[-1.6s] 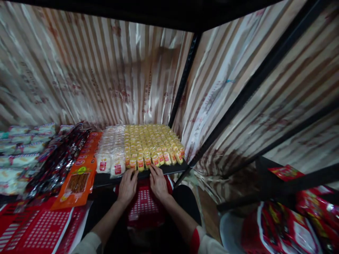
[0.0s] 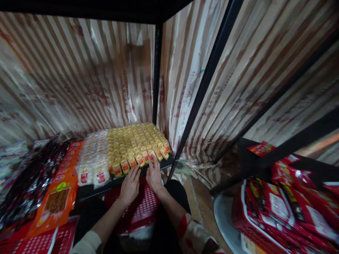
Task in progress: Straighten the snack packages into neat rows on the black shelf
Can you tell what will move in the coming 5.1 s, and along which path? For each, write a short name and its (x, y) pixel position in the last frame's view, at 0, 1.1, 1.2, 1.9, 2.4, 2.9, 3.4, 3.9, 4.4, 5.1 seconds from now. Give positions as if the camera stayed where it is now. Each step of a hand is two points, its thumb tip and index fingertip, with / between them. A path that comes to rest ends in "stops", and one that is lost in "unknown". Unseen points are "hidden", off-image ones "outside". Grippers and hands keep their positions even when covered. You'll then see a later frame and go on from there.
left hand: (136, 180)/(141, 171) (162, 159)/(166, 154) (162, 159)/(165, 154) (161, 159)/(164, 151) (160, 162)/(165, 154) (157, 185)/(162, 174) (155, 212)/(160, 203) outside/(162, 253) outside (101, 253)/(109, 236)
right hand: (150, 170)/(148, 156) (162, 162)/(161, 155) (162, 162)/(161, 154) (163, 162)/(163, 153) (164, 162)/(162, 152) (164, 167)/(160, 157) (161, 190)/(156, 183) (159, 224)/(153, 216) outside/(140, 249) (116, 211)/(106, 201)

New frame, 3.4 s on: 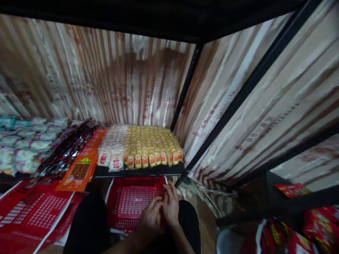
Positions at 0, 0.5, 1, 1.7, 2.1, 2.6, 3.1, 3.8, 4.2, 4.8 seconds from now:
left hand: (159, 210)/(165, 205) outside/(159, 250) outside (106, 226)/(115, 215) (104, 183)/(109, 174) (103, 176)/(109, 167) (75, 200)/(85, 189) outside outside outside
right hand: (167, 194)/(163, 186) (159, 225)/(154, 215) (144, 250)/(137, 239) (124, 196)/(118, 184) (117, 177)/(112, 167) (116, 176)/(114, 166) (102, 182)/(102, 173) (42, 252)/(46, 242) outside (16, 183)/(20, 172)

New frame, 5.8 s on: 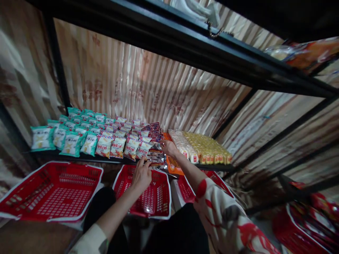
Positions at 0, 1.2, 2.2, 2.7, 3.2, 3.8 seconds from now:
left hand: (146, 170)/(150, 163) (161, 159)/(163, 149) (160, 158)/(164, 149) (161, 158)/(164, 148) (162, 157)/(163, 147) (162, 165)/(166, 158)
right hand: (161, 145)/(157, 144) (155, 126)/(153, 126) (161, 128)/(159, 127) (161, 131)/(158, 129) (162, 128)/(160, 128) (158, 135)/(154, 135)

